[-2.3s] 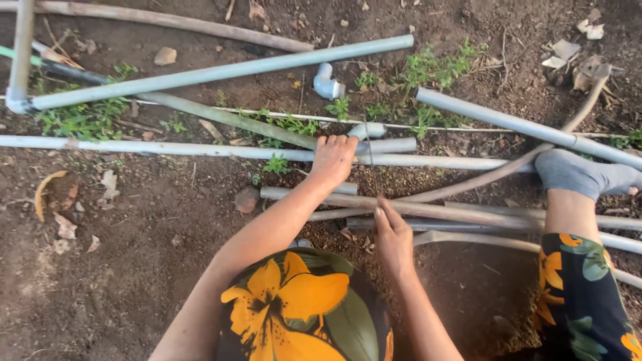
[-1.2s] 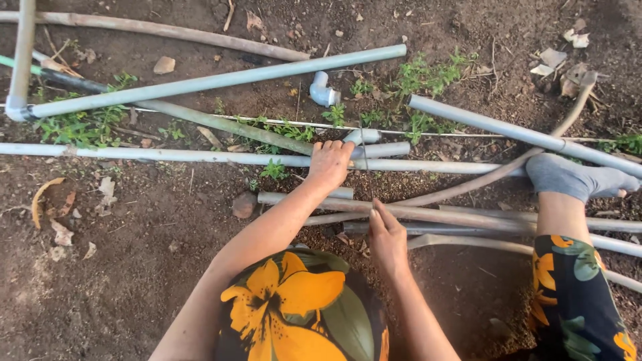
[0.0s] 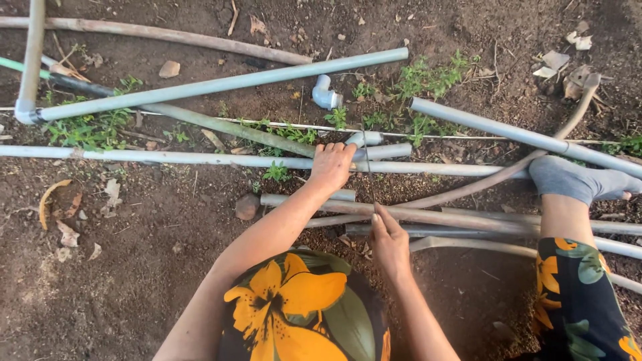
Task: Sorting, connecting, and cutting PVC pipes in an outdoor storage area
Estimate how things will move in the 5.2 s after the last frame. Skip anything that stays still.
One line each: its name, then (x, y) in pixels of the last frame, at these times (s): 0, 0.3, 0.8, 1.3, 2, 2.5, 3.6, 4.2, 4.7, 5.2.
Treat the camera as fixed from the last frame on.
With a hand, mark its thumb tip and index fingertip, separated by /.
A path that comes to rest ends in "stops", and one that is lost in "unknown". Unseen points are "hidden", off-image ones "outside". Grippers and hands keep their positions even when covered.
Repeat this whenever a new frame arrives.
right hand: (375, 222)/(376, 209) (377, 232)/(377, 218) (375, 220)/(374, 205) (377, 220)/(375, 207) (377, 219)/(375, 206) (376, 216)/(374, 203) (377, 230)/(377, 214) (378, 220)/(376, 207) (376, 233)/(376, 218) (378, 236)/(376, 223)

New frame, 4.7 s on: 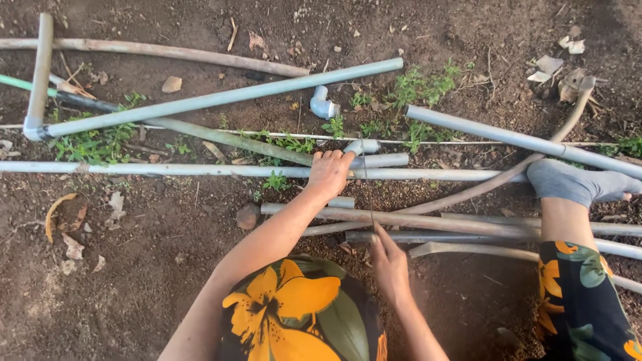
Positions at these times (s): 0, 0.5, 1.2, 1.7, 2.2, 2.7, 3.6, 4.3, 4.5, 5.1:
right hand: (375, 236)/(376, 222) (378, 239)/(376, 226) (375, 229)/(374, 214) (375, 239)/(373, 223) (377, 233)/(375, 219) (370, 223)/(370, 208) (375, 219)/(373, 205) (375, 234)/(374, 220) (375, 226)/(373, 213) (375, 239)/(374, 223)

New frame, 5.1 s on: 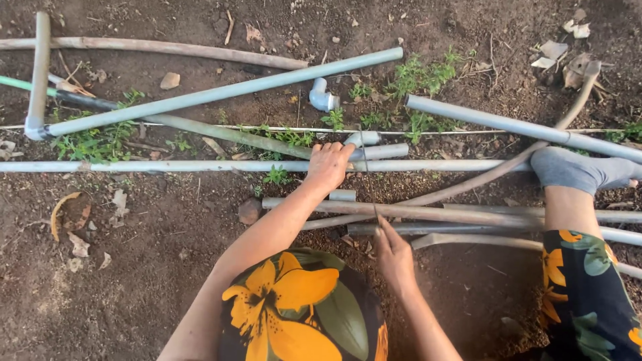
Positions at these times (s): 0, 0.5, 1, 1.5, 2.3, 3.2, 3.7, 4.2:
right hand: (376, 231)/(374, 216) (374, 222)/(374, 207) (374, 214)/(373, 202) (370, 220)/(369, 205) (372, 217)/(370, 202) (373, 223)/(371, 207) (375, 233)/(374, 220) (375, 236)/(373, 222)

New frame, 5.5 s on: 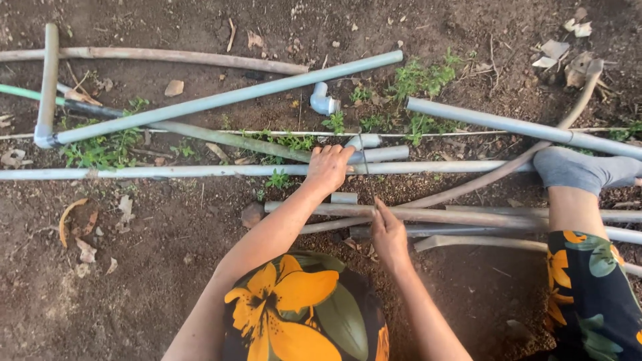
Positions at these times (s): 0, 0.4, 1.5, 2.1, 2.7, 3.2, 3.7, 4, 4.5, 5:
right hand: (372, 214)/(370, 199) (372, 222)/(370, 209) (376, 219)/(374, 205) (377, 237)/(376, 221) (371, 218)/(370, 203) (371, 219)/(370, 204) (374, 226)/(371, 210) (371, 216)/(371, 202) (373, 221)/(372, 206) (373, 229)/(374, 215)

